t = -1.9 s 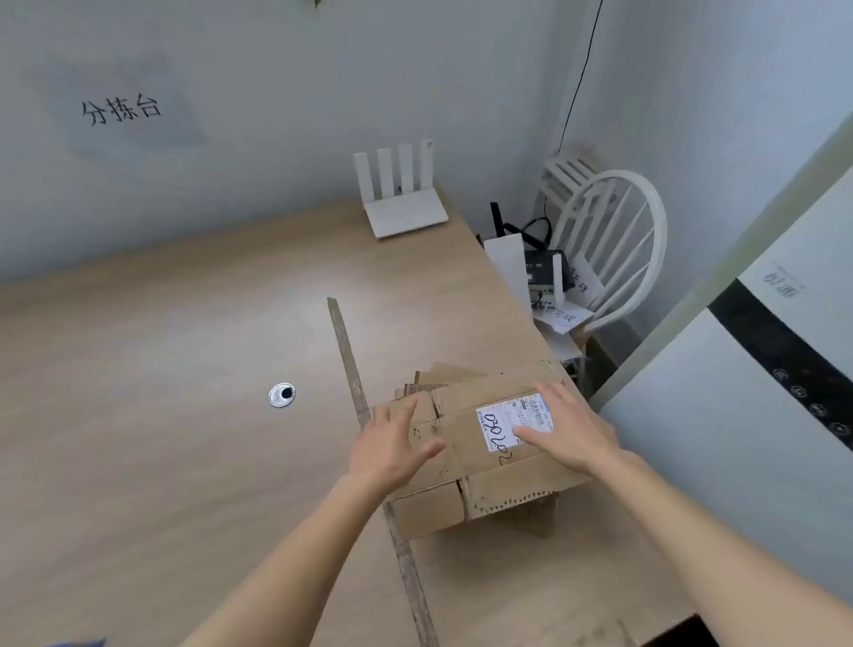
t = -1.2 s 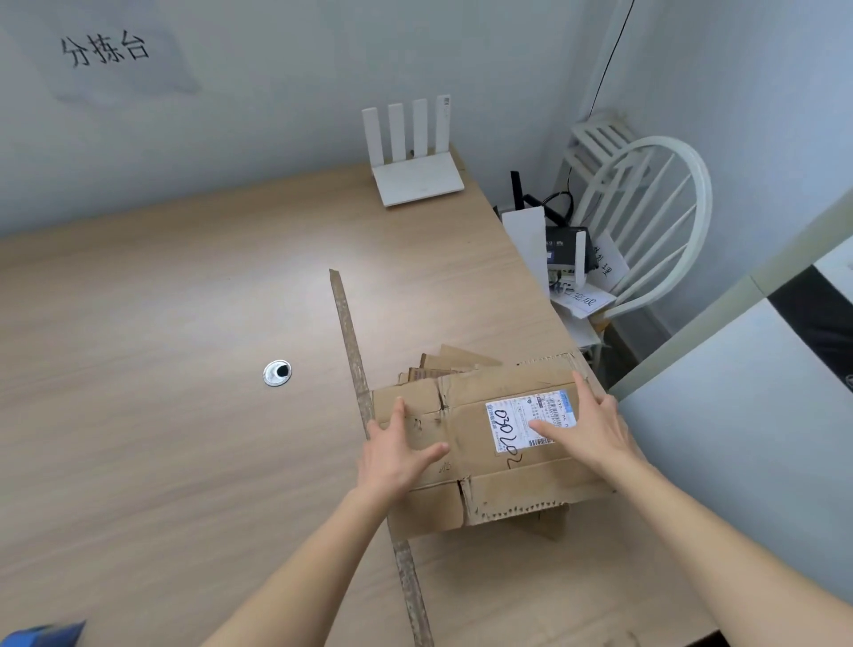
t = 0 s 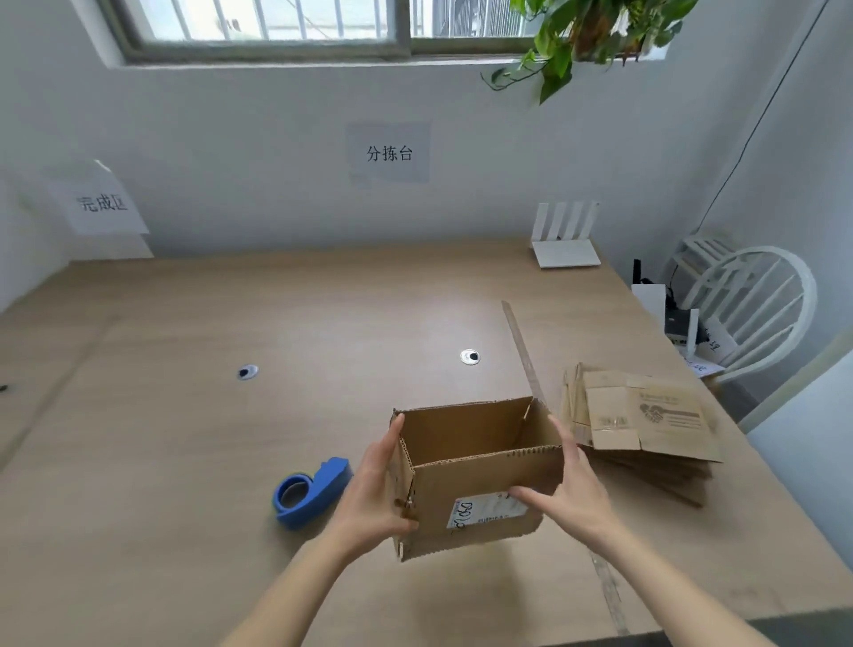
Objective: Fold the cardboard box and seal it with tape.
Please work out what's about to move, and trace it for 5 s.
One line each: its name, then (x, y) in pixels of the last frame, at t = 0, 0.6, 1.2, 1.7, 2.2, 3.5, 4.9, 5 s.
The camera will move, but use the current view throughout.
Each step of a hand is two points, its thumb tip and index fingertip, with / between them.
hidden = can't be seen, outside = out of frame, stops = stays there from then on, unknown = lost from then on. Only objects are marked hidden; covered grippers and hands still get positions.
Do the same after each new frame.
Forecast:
cardboard box with white label: (475, 476) (433, 496) (431, 494) (433, 496) (437, 501) (434, 495) (460, 507) (460, 507)
blue tape dispenser: (311, 492) (311, 492) (311, 492) (311, 492) (311, 492) (310, 493) (399, 510) (398, 509)
left hand: (419, 527)/(403, 417) (396, 530)/(364, 459) (397, 515)/(349, 457) (382, 496)/(367, 456) (397, 502)/(363, 465) (351, 481)/(336, 460) (445, 477)/(444, 464) (443, 476)/(443, 463)
right hand: (507, 493)/(549, 411) (481, 496)/(508, 448) (499, 504)/(484, 431) (486, 515)/(481, 432) (479, 498)/(489, 445) (467, 492)/(464, 455) (468, 478)/(447, 477) (467, 471)/(445, 476)

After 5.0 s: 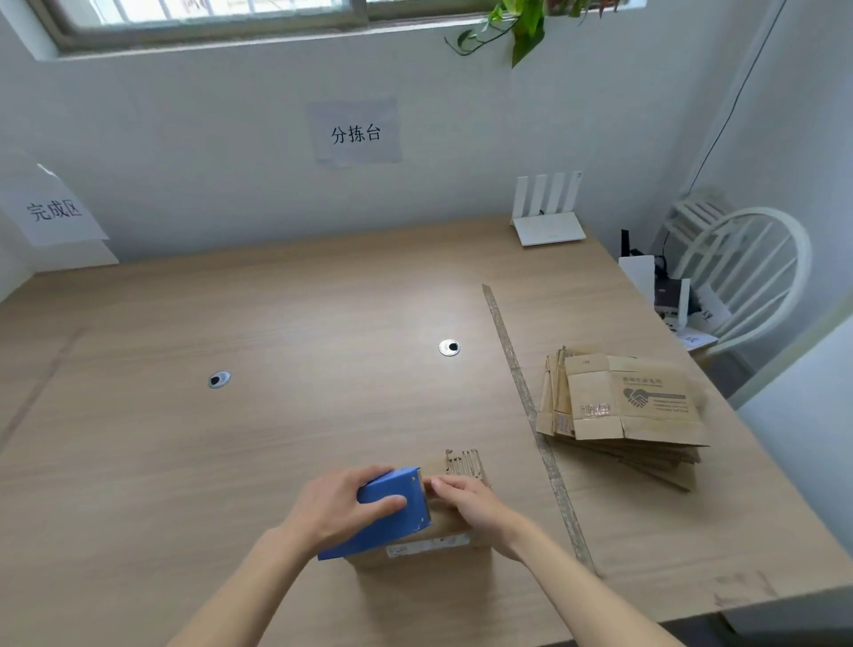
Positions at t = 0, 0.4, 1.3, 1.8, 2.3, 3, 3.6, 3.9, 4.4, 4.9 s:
cardboard box with white label: (426, 520) (426, 520) (426, 520) (426, 520) (414, 518) (411, 509) (400, 509) (413, 508) stops
blue tape dispenser: (376, 514) (375, 516) (399, 502) (398, 501) (385, 506) (264, 524) (273, 529) (257, 533) (232, 538) (264, 528)
left hand: (402, 492)/(404, 475) (399, 498)/(401, 470) (426, 483)/(409, 474) (419, 481)/(413, 464) (412, 488)/(404, 469) (300, 499)/(286, 494) (308, 510)/(303, 494) (293, 510)/(287, 497) (278, 518)/(278, 503) (298, 510)/(273, 515)
right hand: (431, 481)/(410, 487) (424, 495)/(408, 488) (502, 492)/(510, 476) (477, 490)/(501, 458) (449, 479)/(461, 470) (456, 472)/(479, 463) (397, 494)/(390, 448) (336, 517)/(363, 479) (331, 510)/(354, 458) (332, 517)/(358, 470)

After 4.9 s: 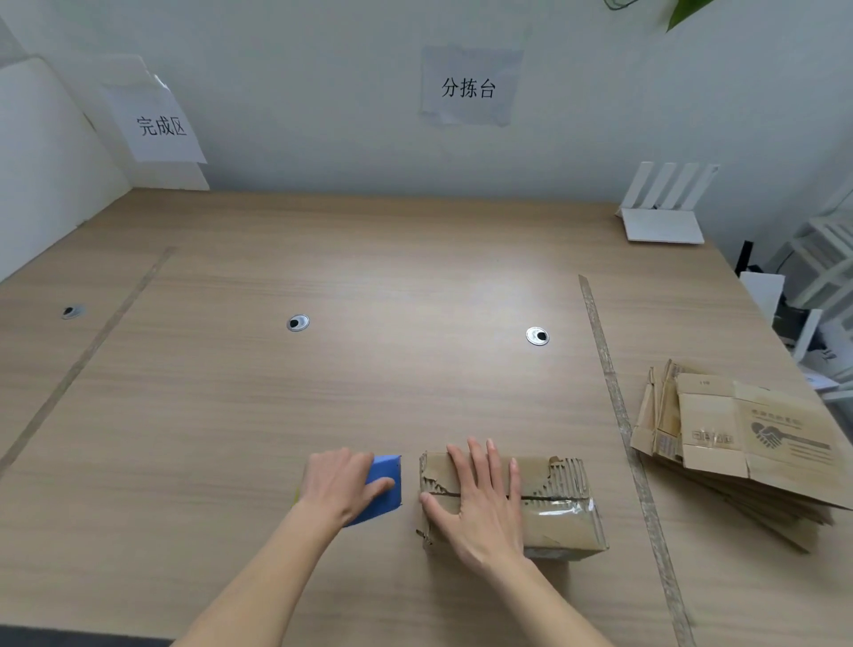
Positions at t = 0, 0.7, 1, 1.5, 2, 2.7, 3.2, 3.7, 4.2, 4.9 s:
cardboard box with white label: (507, 506) (513, 485) (521, 490) (501, 469) (501, 468) (502, 464) stops
blue tape dispenser: (360, 490) (353, 520) (362, 525) (355, 541) (356, 539) (388, 461) (410, 496) (420, 539) (433, 534) (380, 529)
left hand: (387, 476)/(359, 474) (371, 522)/(370, 489) (393, 524)/(377, 480) (502, 531)/(498, 473) (410, 517)/(390, 469) (408, 478)/(408, 432) (448, 478)/(440, 435) (456, 509)/(445, 491) (462, 507)/(444, 493) (414, 510)/(396, 497)
right hand: (425, 493)/(451, 449) (447, 543)/(439, 478) (497, 548)/(520, 459) (522, 517)/(514, 464) (514, 498)/(519, 453) (442, 460)/(434, 422) (462, 467)/(459, 470) (575, 511)/(573, 514) (551, 513)/(547, 512) (483, 500)/(530, 449)

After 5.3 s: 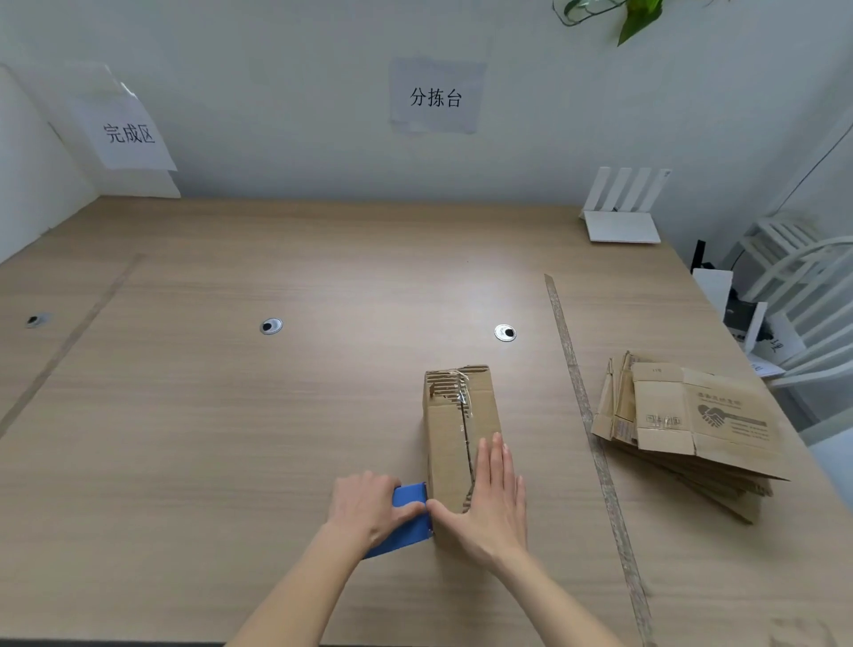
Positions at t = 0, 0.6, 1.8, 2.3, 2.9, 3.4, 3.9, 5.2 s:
blue tape dispenser: (388, 519) (349, 509) (342, 510) (348, 511) (361, 493) (373, 482) (382, 497) (392, 498)
left hand: (421, 503)/(383, 506) (378, 509)/(375, 476) (479, 505)/(459, 432) (397, 508)/(371, 461) (378, 500)/(381, 465) (401, 475)/(403, 429) (413, 469)/(410, 451) (412, 478)/(403, 462)
right hand: (430, 497)/(497, 436) (456, 513)/(495, 429) (487, 461)/(489, 424) (487, 462)/(490, 423) (428, 461)/(428, 423) (424, 455)/(421, 456) (534, 476)/(538, 487) (440, 482)/(502, 429)

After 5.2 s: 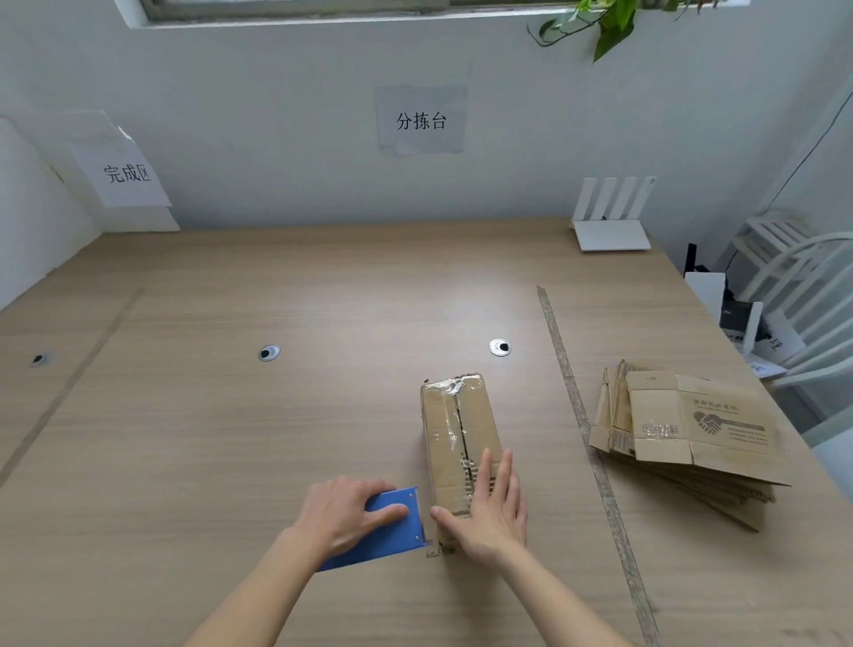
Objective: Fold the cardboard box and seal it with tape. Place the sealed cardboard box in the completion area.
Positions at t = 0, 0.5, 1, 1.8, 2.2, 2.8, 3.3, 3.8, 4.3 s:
cardboard box with white label: (462, 456) (468, 456) (466, 456) (465, 457) (471, 359) (459, 254) (219, 268) outside outside
blue tape dispenser: (373, 528) (366, 531) (397, 528) (383, 529) stops
left hand: (405, 502)/(397, 485) (401, 507)/(387, 494) (418, 507)/(404, 487) (450, 451)/(439, 429) (407, 336)/(437, 350) (436, 263)/(355, 223) (189, 290)/(66, 240) outside outside
right hand: (434, 504)/(494, 447) (441, 508)/(498, 448) (438, 515)/(497, 447) (477, 458)/(511, 419) (491, 322)/(497, 339) (541, 222)/(517, 240) (300, 217)/(300, 178) outside outside

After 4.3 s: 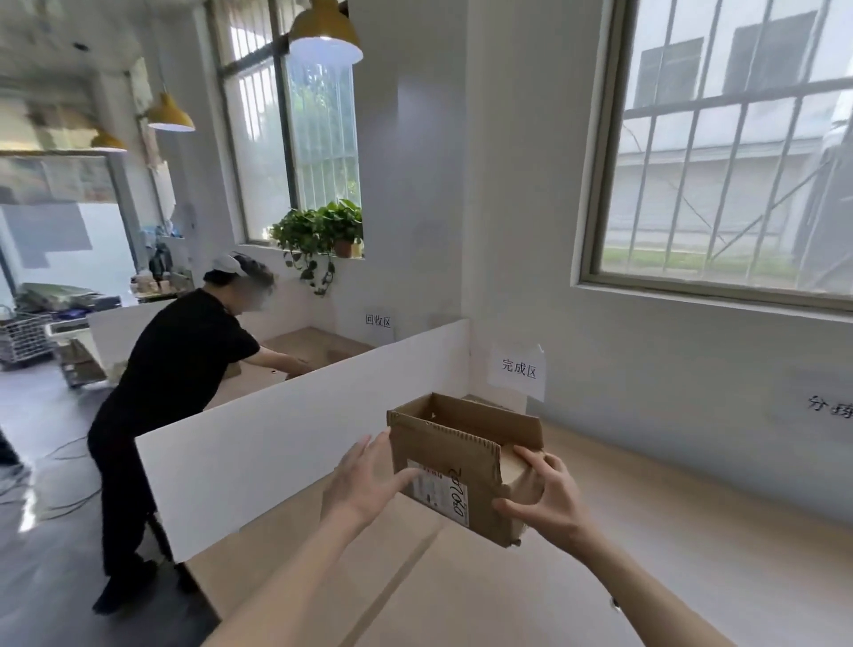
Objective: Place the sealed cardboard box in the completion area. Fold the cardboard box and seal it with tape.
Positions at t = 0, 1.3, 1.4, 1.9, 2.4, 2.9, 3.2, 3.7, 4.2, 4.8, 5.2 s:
cardboard box with white label: (464, 467) (437, 420) (441, 419) (437, 416) (436, 418) (436, 418) hidden hidden hidden hidden hidden
left hand: (421, 464)/(386, 427) (410, 416)/(410, 405) (409, 419)/(410, 408) (401, 429)/(401, 419) (423, 404)/(424, 393) (570, 405)/(573, 373) outside unknown
right hand: (495, 508)/(512, 450) (443, 435)/(462, 419) (446, 437)/(463, 421) (449, 435)/(457, 420) (463, 411)/(475, 397) (602, 425)/(640, 391) outside unknown

